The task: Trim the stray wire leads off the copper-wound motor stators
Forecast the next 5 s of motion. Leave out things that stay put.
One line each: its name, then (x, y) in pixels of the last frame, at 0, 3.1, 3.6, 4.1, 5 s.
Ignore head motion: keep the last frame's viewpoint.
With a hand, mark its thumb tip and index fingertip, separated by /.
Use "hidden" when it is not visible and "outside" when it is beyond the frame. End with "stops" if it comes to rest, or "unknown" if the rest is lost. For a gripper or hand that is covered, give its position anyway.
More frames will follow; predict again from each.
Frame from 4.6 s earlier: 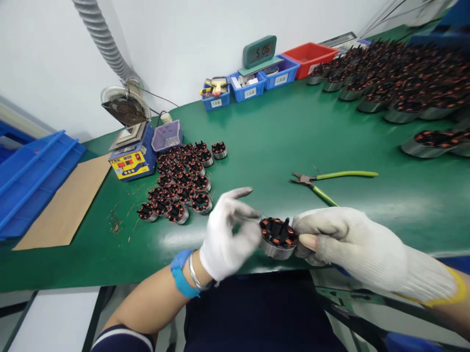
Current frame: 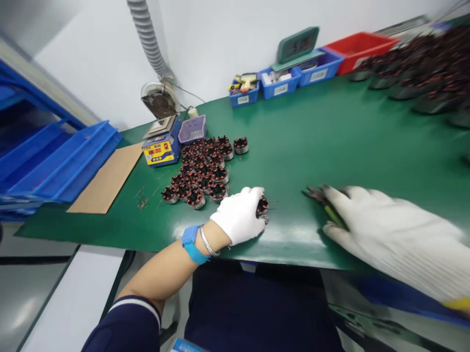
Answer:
green-handled cutting pliers: (327, 203) hidden hidden (379, 196) (379, 196)
copper-wound motor stator: (217, 193) (217, 193) (217, 193) (235, 202) (274, 207)
left hand: (265, 215)/(262, 190) (164, 226)/(149, 201) (155, 193)/(131, 191) (240, 203)/(236, 199) (289, 215)/(268, 179)

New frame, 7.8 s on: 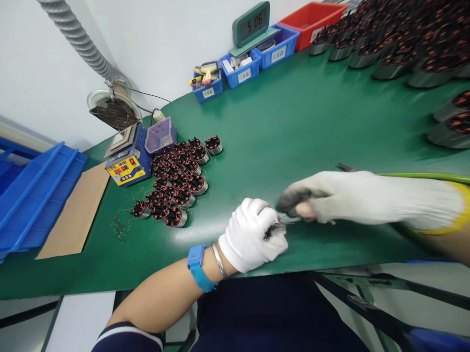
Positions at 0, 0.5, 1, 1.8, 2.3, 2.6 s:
copper-wound motor stator: (273, 230) (267, 227) (277, 227) (284, 238) (282, 245) (275, 232)
left hand: (276, 227)/(274, 227) (278, 236)/(271, 203) (275, 215)/(266, 209) (270, 219)/(275, 229) (296, 278)/(276, 240) (286, 239)/(274, 231)
right hand: (290, 205)/(290, 210) (273, 224)/(285, 233) (285, 223)/(301, 235) unknown

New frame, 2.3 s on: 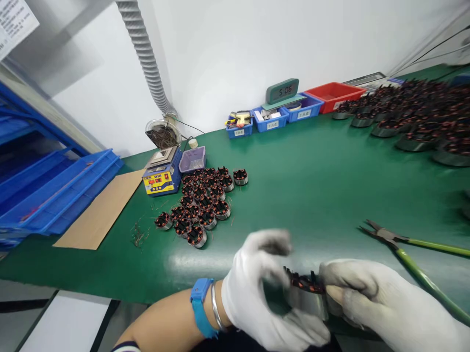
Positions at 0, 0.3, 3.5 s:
green-handled cutting pliers: (398, 242) (398, 242) (290, 256)
copper-wound motor stator: (306, 291) (299, 276) (264, 252)
left hand: (322, 336)/(299, 285) (311, 285)/(299, 274) (270, 267)/(261, 236)
right hand: (310, 283)/(346, 307) (305, 271)/(329, 295) (309, 276)/(295, 246)

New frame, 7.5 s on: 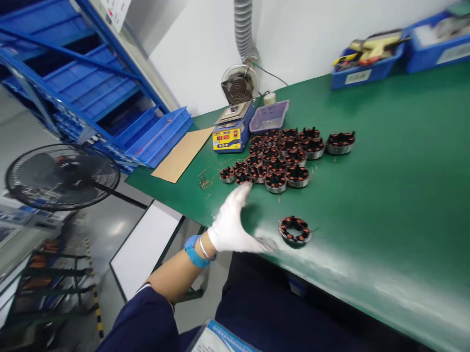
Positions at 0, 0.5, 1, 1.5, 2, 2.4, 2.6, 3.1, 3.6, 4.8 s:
copper-wound motor stator: (295, 232) (408, 265) (411, 275) (406, 282) (412, 281) (415, 288) (416, 289) (413, 284) (412, 283) (418, 284)
left hand: (267, 231)/(253, 183) (426, 292)/(408, 242) (434, 300)/(401, 256) (426, 306)/(388, 257) (426, 295)/(389, 258) (423, 302)/(394, 262) (431, 308)/(395, 264) (432, 305)/(391, 263) (432, 302)/(389, 261) (441, 302)/(459, 276)

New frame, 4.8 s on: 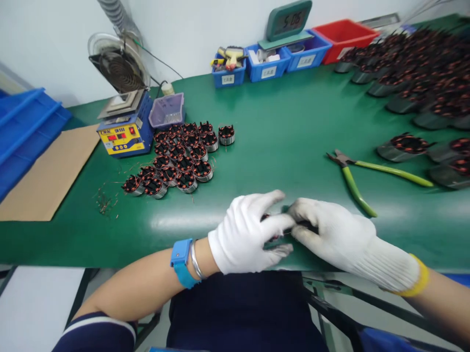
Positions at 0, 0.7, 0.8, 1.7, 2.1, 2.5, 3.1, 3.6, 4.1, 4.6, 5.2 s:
copper-wound motor stator: (274, 230) (265, 222) (267, 224) (275, 232) (275, 233) (275, 235) (268, 227) (265, 226) (270, 233) (271, 235) (275, 235)
left hand: (282, 239)/(285, 218) (291, 232)/(261, 186) (292, 236)/(261, 184) (287, 254)/(262, 173) (292, 254)/(260, 169) (288, 257)/(264, 170) (283, 257)/(270, 183) (281, 249)/(269, 187) (279, 237)/(276, 226) (277, 237)/(274, 229) (278, 236)/(274, 230)
right hand: (291, 219)/(291, 223) (291, 214)/(292, 216) (292, 209)/(286, 206) (297, 230)/(289, 225) (290, 213)/(272, 191) (282, 223)/(268, 212) (289, 245)/(285, 202) (285, 227)/(282, 235) (289, 227)/(295, 241) (286, 225)/(302, 240) (277, 248)/(289, 245)

